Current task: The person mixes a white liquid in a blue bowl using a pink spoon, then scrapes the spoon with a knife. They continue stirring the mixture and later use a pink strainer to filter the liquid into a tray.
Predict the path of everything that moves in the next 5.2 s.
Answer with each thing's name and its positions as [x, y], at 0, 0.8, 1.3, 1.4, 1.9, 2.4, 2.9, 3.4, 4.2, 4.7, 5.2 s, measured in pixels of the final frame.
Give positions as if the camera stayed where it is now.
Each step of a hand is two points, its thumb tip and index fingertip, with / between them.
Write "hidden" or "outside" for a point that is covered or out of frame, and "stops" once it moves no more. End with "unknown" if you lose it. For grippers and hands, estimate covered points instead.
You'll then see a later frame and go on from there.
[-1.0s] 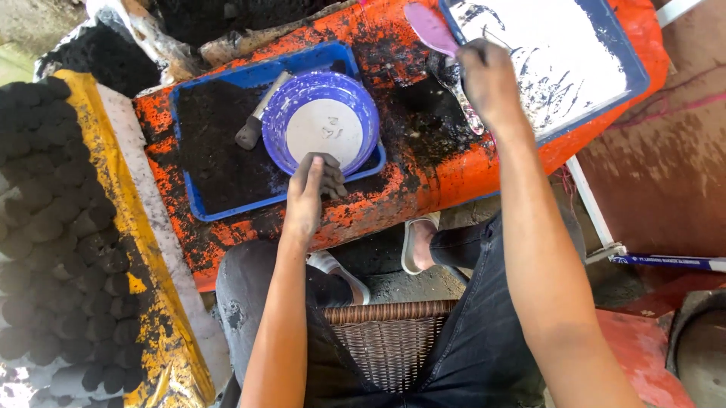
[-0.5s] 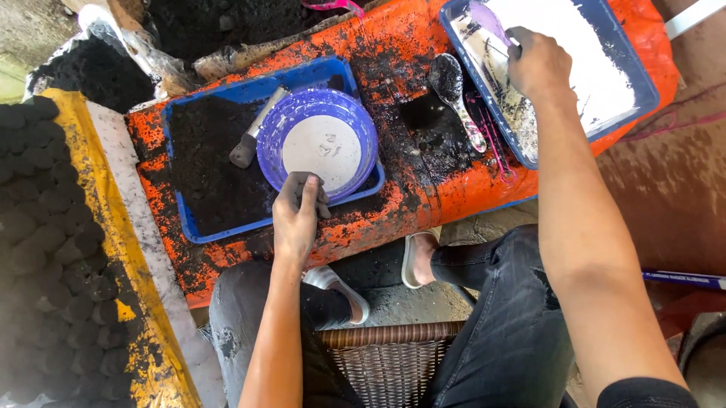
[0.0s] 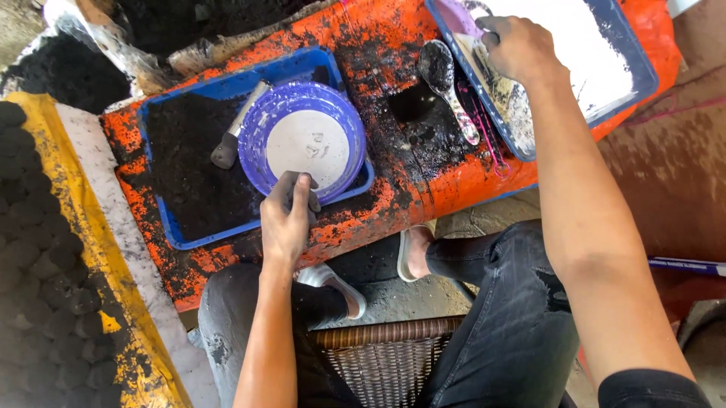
pink plastic spoon: [481, 34] [554, 91] [604, 121] [607, 92] [589, 137] [586, 108] [589, 108] [596, 128] [602, 100] [569, 114] [568, 120]
left hand: [304, 177]/[314, 192] [538, 189]/[547, 165] [554, 171]/[536, 184] [556, 162]/[530, 177] [540, 165]/[523, 168] [540, 166]/[526, 171] [536, 162]/[519, 167] [535, 158]/[508, 163] [530, 157]/[503, 159] stops
right hand: [487, 37]/[480, 24] [566, 106]/[530, 83] [629, 129]/[576, 116] [632, 107]/[581, 84] [578, 140]/[568, 135] [580, 118]/[576, 115] [592, 122]/[575, 115] [606, 141]/[571, 118] [591, 118]/[585, 110] [549, 135]/[550, 128] [544, 122]/[544, 113]

